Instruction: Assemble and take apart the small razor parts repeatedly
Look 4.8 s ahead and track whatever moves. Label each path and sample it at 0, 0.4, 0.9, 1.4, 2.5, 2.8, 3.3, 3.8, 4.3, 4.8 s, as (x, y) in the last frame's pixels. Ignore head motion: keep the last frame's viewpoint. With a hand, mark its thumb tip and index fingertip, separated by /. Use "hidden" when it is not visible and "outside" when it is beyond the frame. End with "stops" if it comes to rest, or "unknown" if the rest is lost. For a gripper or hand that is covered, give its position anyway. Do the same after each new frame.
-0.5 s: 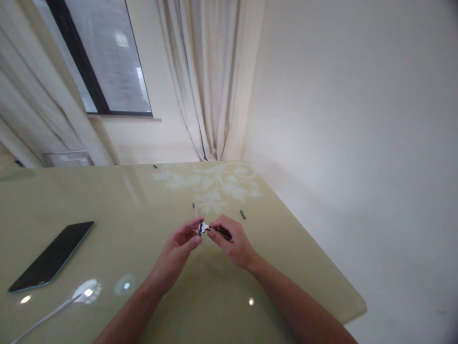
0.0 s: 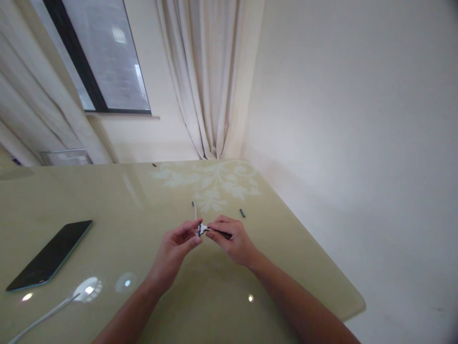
black and silver razor handle: (218, 232) (218, 231) (217, 238) (250, 206) (257, 213) stops
green and black razor cartridge: (199, 229) (199, 230) (200, 230) (240, 193) (247, 200) stops
green and black razor cartridge: (242, 213) (242, 213) (242, 213) (242, 213) (240, 213) (222, 219) (208, 233) (215, 238) (203, 227) (195, 221)
white toothbrush with dark bristles: (195, 214) (195, 214) (195, 214) (195, 214) (267, 201) (244, 205) (223, 221) (223, 224) (221, 219) (211, 224)
left hand: (202, 237)/(201, 221) (202, 236)/(202, 221) (202, 238)/(203, 222) (198, 230)/(192, 238) (241, 216)/(238, 210) (225, 223)/(219, 215) (210, 238)/(205, 227) (214, 242)/(211, 232) (206, 233)/(203, 221) (198, 226)/(197, 216)
right hand: (207, 233)/(202, 234) (206, 233)/(202, 232) (209, 228)/(206, 241) (243, 199)/(240, 204) (258, 186)/(247, 198) (230, 207)/(227, 214) (209, 235)/(211, 236) (212, 234)/(215, 235) (220, 215)/(213, 233) (214, 227)/(209, 216)

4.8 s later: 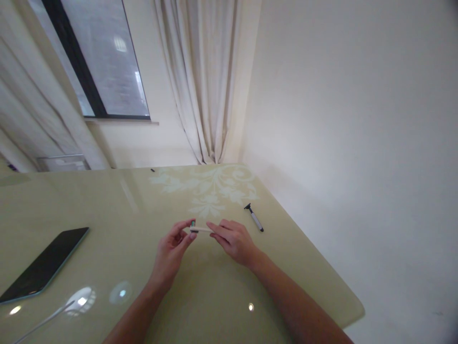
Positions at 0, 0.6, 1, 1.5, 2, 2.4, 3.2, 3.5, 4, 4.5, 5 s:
black and silver razor handle: (256, 220) (256, 220) (256, 220) (256, 220) (256, 220) (256, 220) (256, 220) (256, 220) (256, 220) (251, 215) (248, 215)
green and black razor cartridge: (193, 226) (193, 227) (195, 229) (191, 225) (194, 228) (193, 228) (234, 230) (241, 219) (241, 221) (169, 227) (165, 229)
white toothbrush with dark bristles: (209, 229) (209, 231) (213, 224) (208, 234) (213, 224) (215, 225) (269, 206) (270, 213) (272, 213) (265, 217) (265, 217)
left hand: (196, 232)/(195, 221) (194, 231)/(195, 222) (193, 231)/(195, 223) (194, 231)/(193, 221) (194, 232)/(194, 222) (194, 232)/(193, 223) (234, 236)/(231, 223) (242, 223)/(239, 215) (241, 223)/(237, 217) (169, 230)/(168, 224) (164, 232)/(165, 225)
right hand: (212, 233)/(207, 221) (213, 233)/(206, 221) (214, 232)/(207, 220) (211, 236)/(204, 225) (214, 232)/(208, 221) (214, 232)/(207, 222) (261, 204)/(258, 209) (263, 211)/(260, 211) (257, 206)/(256, 207) (250, 213)/(249, 214) (247, 214)/(247, 213)

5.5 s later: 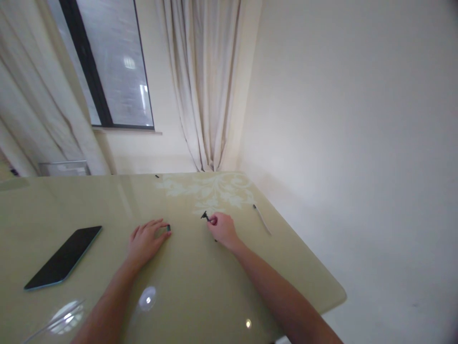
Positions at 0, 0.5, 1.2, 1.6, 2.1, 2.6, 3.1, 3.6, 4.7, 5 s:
black and silver razor handle: (210, 226) (176, 233) (176, 231) (176, 231) (199, 231) (212, 242) (213, 248) (251, 213) (239, 219) (222, 236)
green and black razor cartridge: (204, 215) (173, 218) (174, 218) (175, 217) (200, 211) (203, 231) (200, 236) (235, 224) (243, 217) (245, 215)
green and black razor cartridge: (169, 228) (162, 231) (161, 230) (161, 230) (161, 230) (161, 230) (161, 230) (161, 230) (159, 231) (208, 236)
white toothbrush with dark bristles: (262, 220) (262, 220) (235, 217) (189, 226) stops
left hand: (168, 231)/(168, 226) (160, 233)/(162, 227) (181, 235)/(174, 245) (179, 236)/(172, 247) (198, 241)/(193, 251) (199, 238)/(200, 230) (196, 242)/(198, 232) (231, 230)/(232, 221) (158, 232)/(157, 228) (203, 239)/(205, 229)
right hand: (211, 224)/(210, 223) (182, 221)/(187, 220) (236, 220)/(234, 220) (186, 229)/(189, 227) (212, 224)/(207, 233) (206, 237)/(203, 250) (207, 238)/(208, 256) (258, 197)/(249, 214) (241, 206)/(233, 222) (208, 236)/(206, 240)

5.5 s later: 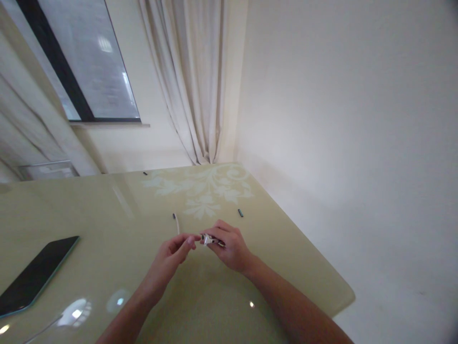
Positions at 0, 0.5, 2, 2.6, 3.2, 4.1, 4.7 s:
black and silver razor handle: (216, 242) (216, 235) (214, 240) (215, 240) (214, 239) (236, 214) (257, 209)
green and black razor cartridge: (195, 240) (195, 235) (194, 243) (195, 241) (195, 239) (220, 210) (250, 204)
white toothbrush with dark bristles: (177, 227) (177, 227) (177, 227) (177, 227) (177, 227) (177, 227) (188, 224)
left hand: (196, 237)/(197, 247) (194, 240)/(198, 232) (197, 248)/(198, 241) (198, 247)/(197, 232) (197, 246)/(196, 232) (186, 232)/(184, 233) (191, 233)/(188, 244)
right hand: (203, 242)/(200, 238) (207, 238)/(206, 232) (202, 245)/(202, 246) (202, 243)/(204, 245) (203, 241)/(204, 243) (226, 213)/(224, 213) (247, 199)/(252, 207)

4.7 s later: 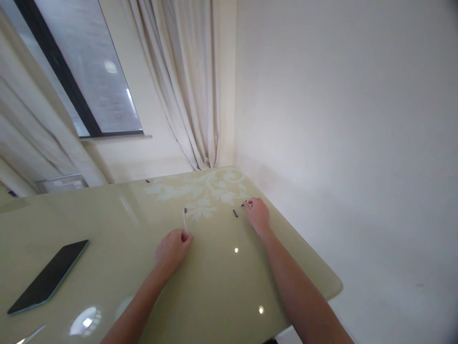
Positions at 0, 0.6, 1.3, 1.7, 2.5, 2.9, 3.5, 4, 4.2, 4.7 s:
green and black razor cartridge: (235, 213) (234, 214) (238, 214) (228, 222) (194, 247) (198, 242) (196, 241) (195, 243) (196, 244) (197, 236)
white toothbrush with dark bristles: (185, 226) (251, 197) (254, 196) (242, 201) (200, 238) (206, 231) (207, 230) (208, 233) (206, 233) (208, 229)
left hand: (188, 234)/(186, 245) (236, 217)/(233, 212) (238, 218)/(241, 215) (206, 238)/(207, 241) (193, 248)/(190, 250) (193, 244)/(188, 243) (197, 243)/(199, 251) (195, 241)/(198, 246) (195, 241)/(198, 245) (197, 241)/(198, 234)
right hand: (242, 200)/(247, 207) (246, 193)/(241, 199) (248, 192)/(244, 199) (233, 198)/(231, 206) (197, 247)/(191, 249) (198, 252)/(199, 240) (194, 262)/(198, 239) (194, 259)/(199, 242) (192, 261)/(194, 238) (194, 253)/(197, 236)

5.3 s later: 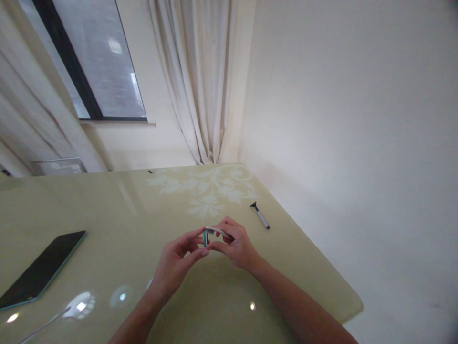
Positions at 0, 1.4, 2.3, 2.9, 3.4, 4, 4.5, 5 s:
green and black razor cartridge: (205, 238) (194, 234) (189, 234) (194, 234) (191, 237) (194, 235) (193, 236) (192, 231)
white toothbrush with dark bristles: (223, 233) (211, 241) (210, 241) (211, 244) (209, 240) (211, 233) (211, 236) (210, 239)
left hand: (207, 249)/(205, 231) (197, 242)/(194, 227) (196, 242)/(192, 226) (196, 240)/(197, 227) (196, 239)/(196, 226) (198, 240)/(198, 230) (197, 239)/(198, 227) (196, 237)/(196, 225)
right hand: (206, 248)/(206, 233) (207, 243)/(202, 246) (208, 243)/(203, 248) (208, 242)/(198, 251) (204, 239)/(201, 249) (207, 236)/(204, 235) (207, 235)/(203, 244) (206, 239)/(200, 248)

